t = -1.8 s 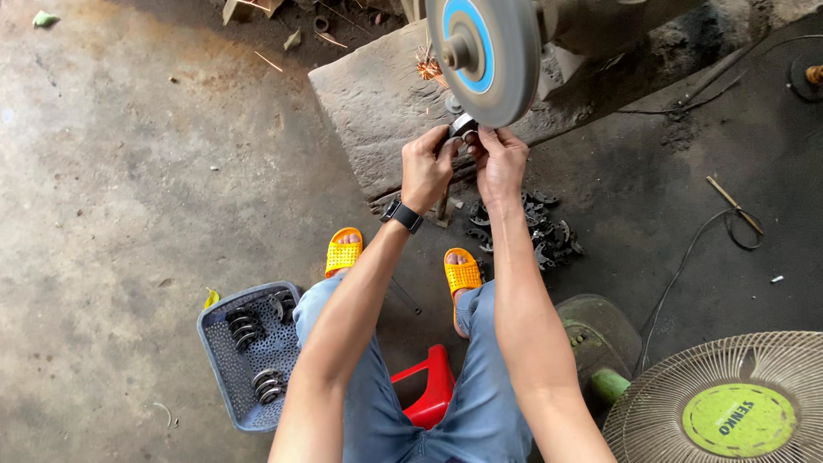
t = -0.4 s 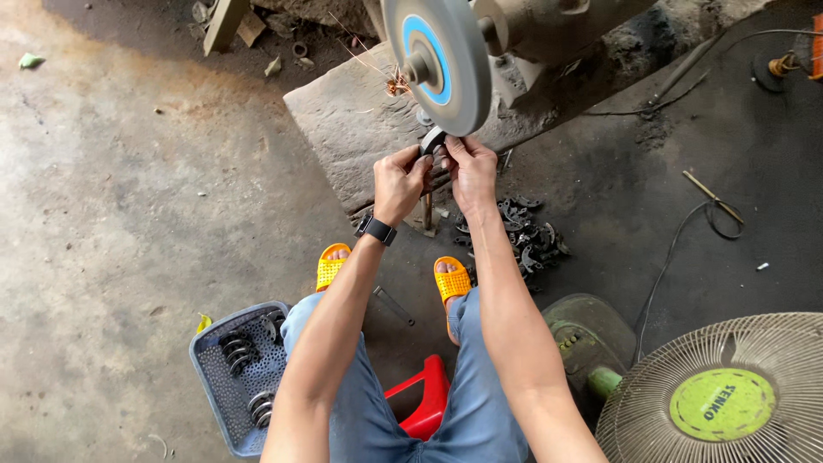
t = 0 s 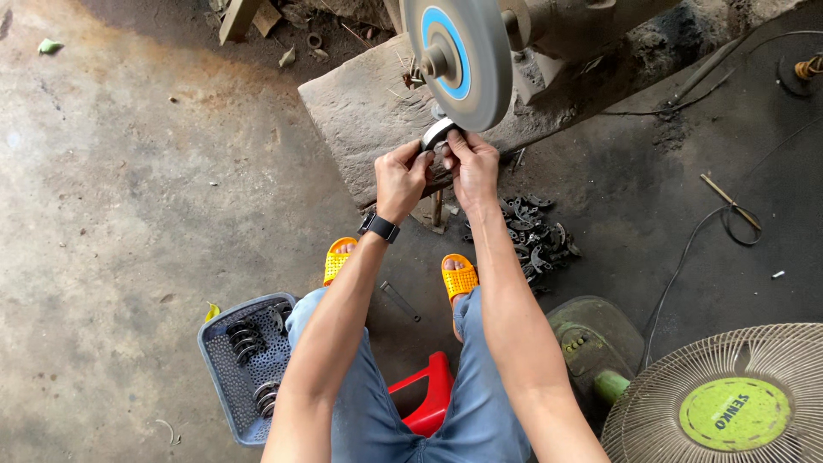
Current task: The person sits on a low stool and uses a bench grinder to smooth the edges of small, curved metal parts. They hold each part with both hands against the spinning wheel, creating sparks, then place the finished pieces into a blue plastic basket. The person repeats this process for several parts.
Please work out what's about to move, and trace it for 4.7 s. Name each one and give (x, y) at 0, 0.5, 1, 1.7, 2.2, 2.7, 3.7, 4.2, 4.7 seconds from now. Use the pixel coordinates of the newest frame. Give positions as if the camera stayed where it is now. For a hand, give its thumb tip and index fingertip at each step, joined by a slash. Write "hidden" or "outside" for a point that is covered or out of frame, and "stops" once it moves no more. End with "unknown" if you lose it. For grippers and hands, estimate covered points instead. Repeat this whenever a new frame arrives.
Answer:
curved metal brake shoe: (437, 131) (428, 135) (433, 129) (418, 130) (438, 132) (433, 127) stops
left hand: (424, 154)/(428, 150) (411, 155)/(409, 143) (420, 149)/(421, 143) (401, 150)/(400, 143) (429, 152)/(430, 148) (426, 147)/(425, 139) (426, 148)/(428, 143) (414, 154)/(417, 147) (418, 151)/(421, 143)
right hand: (449, 128)/(445, 133) (435, 138)/(433, 133) (444, 131)/(441, 130) (427, 133)/(425, 130) (454, 133)/(451, 131) (449, 128)/(445, 128) (451, 127)/(448, 128) (443, 134)/(441, 132) (443, 130)/(440, 130)

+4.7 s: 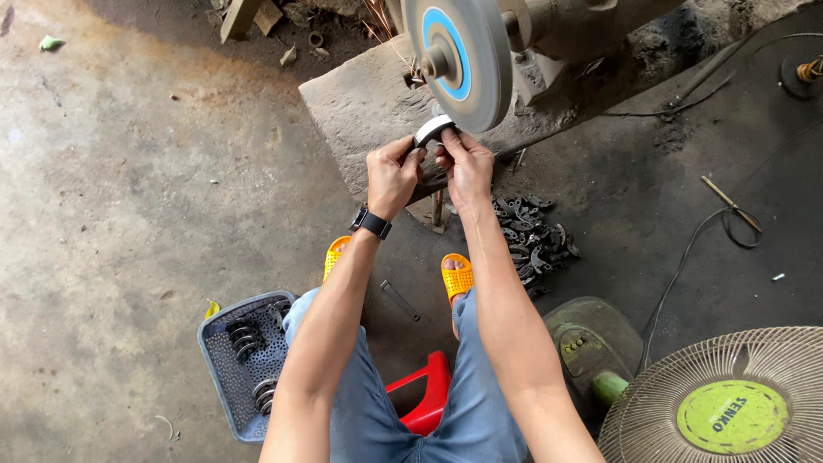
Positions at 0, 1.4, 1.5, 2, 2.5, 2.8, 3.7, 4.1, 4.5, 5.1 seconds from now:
curved metal brake shoe: (433, 127) (462, 132) (456, 130) (458, 134) (458, 129) (477, 131) (453, 130) (452, 128) (457, 131) (460, 134)
left hand: (420, 150)/(422, 143) (460, 143)/(460, 137) (450, 148)/(449, 142) (443, 144)/(445, 141) (448, 138)/(450, 140) (468, 131)/(471, 133) (443, 139)/(446, 136) (451, 131)/(450, 130) stops
right hand: (444, 130)/(442, 130) (486, 123)/(482, 123) (472, 126)/(471, 126) (475, 136)/(473, 134) (479, 126)/(476, 126) (500, 124)/(495, 125) (473, 128)/(471, 123) (479, 129)/(475, 127) (480, 129)/(475, 128) (476, 133)/(471, 133)

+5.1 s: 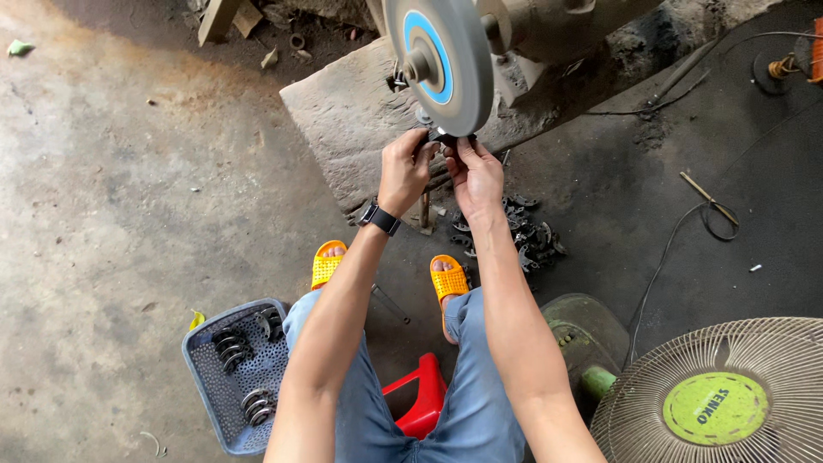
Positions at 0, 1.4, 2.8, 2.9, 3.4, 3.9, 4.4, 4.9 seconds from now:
curved metal brake shoe: (446, 138) (444, 134) (417, 130) (409, 133) (424, 132) (415, 131) (469, 140) (445, 141)
left hand: (435, 140)/(433, 139) (435, 136)/(435, 135) (400, 145)/(397, 145) (393, 151)/(389, 149) (412, 155)/(411, 158) (399, 155)/(399, 155) (448, 145)/(452, 146) (433, 153)/(436, 150)
right hand: (462, 137)/(457, 136) (462, 134)/(459, 134) (426, 135)/(424, 133) (420, 138)/(417, 133) (435, 134)/(432, 131) (423, 136)/(421, 132) (479, 147)/(474, 148) (460, 138)/(456, 141)

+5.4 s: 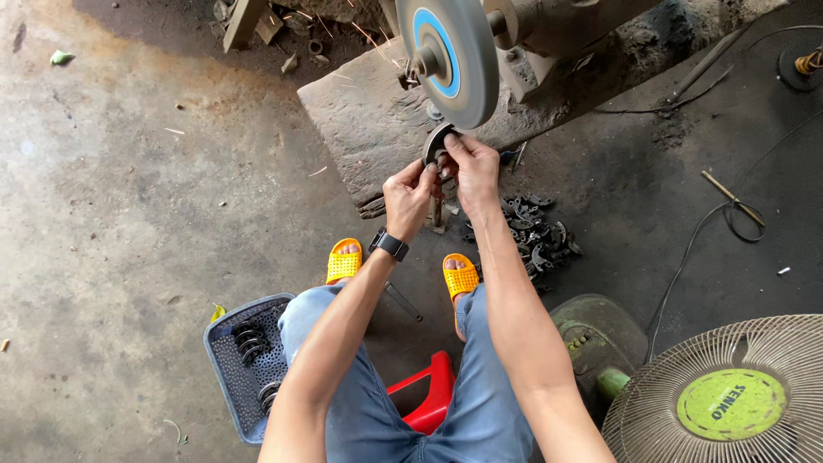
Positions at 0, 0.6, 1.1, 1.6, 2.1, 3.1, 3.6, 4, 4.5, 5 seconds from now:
curved metal brake shoe: (437, 138) (459, 133) (441, 134) (425, 174) (404, 311) (450, 138) (434, 129) (440, 130) (415, 144) (441, 149)
left hand: (431, 167)/(435, 159) (445, 142)/(442, 128) (426, 153)/(423, 139) (419, 208)/(414, 189) (406, 350)/(403, 328) (433, 157)/(432, 161) (420, 148)/(421, 150) (434, 139)/(431, 139) (399, 163)/(397, 152) (434, 172)/(430, 160)
right hand: (446, 137)/(445, 137) (477, 135)/(474, 132) (457, 135)/(456, 131) (432, 165)/(430, 164) (414, 299)/(411, 289) (462, 141)/(458, 142) (447, 131)/(444, 132) (462, 133)/(458, 135) (427, 148)/(428, 143) (450, 145)/(448, 150)

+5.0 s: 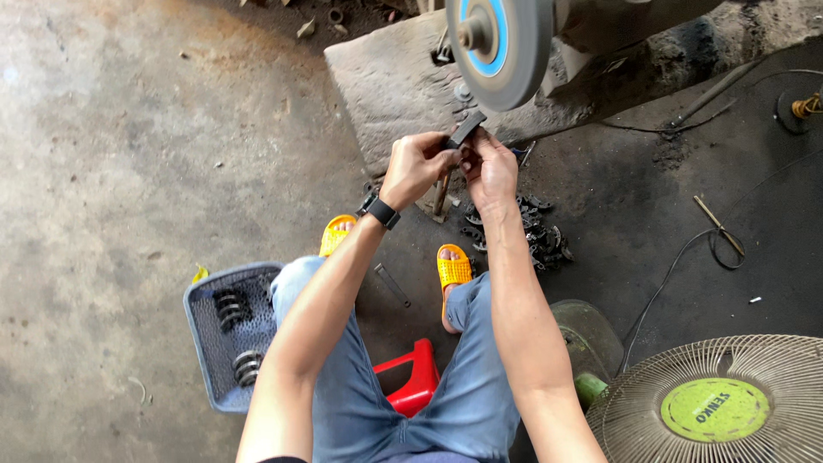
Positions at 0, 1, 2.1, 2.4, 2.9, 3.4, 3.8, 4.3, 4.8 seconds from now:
curved metal brake shoe: (467, 129) (254, 308) (264, 291) stops
curved metal brake shoe: hidden hidden hidden hidden (479, 276) (481, 267) (478, 297) (540, 220) (505, 152)
left hand: (457, 151)/(455, 139) (264, 322)/(262, 321) (270, 293)/(267, 287) (251, 248)/(249, 239) (437, 275)/(440, 256) (430, 262)/(431, 243) (427, 267)/(426, 245) (422, 272)/(420, 259) (485, 184)/(481, 156)
right hand: (477, 126)/(473, 131) (454, 227)/(453, 229) (456, 213)/(454, 210) (512, 219)/(507, 215) (510, 310)/(506, 309) (479, 274)/(483, 271) (477, 301)/(482, 302) (535, 220)/(531, 213) (503, 156)/(513, 148)

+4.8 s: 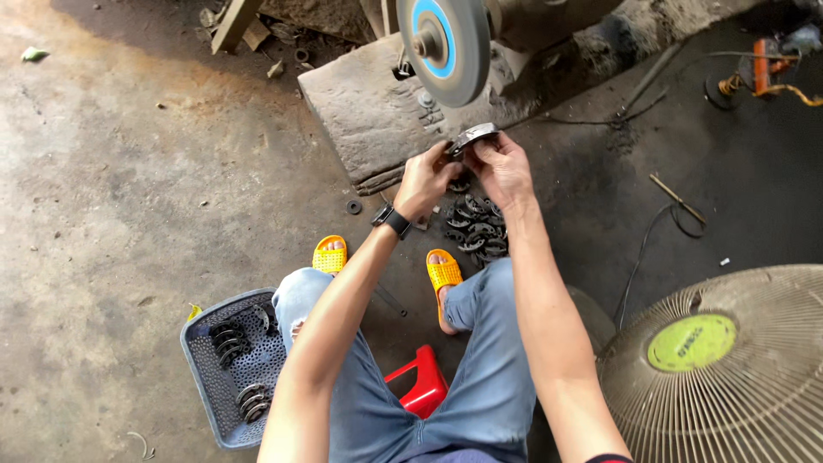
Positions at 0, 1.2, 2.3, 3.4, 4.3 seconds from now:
curved metal brake shoe: (473, 135) (434, 106) (441, 108) (443, 109) (410, 104)
left hand: (461, 166)/(454, 144) (425, 112)/(425, 111) (431, 112)/(432, 114) (436, 117)/(435, 115) (394, 122)/(398, 121)
right hand: (473, 141)/(480, 133) (451, 111)/(449, 112) (456, 113)/(454, 112) (456, 112)/(457, 112) (417, 109)/(418, 107)

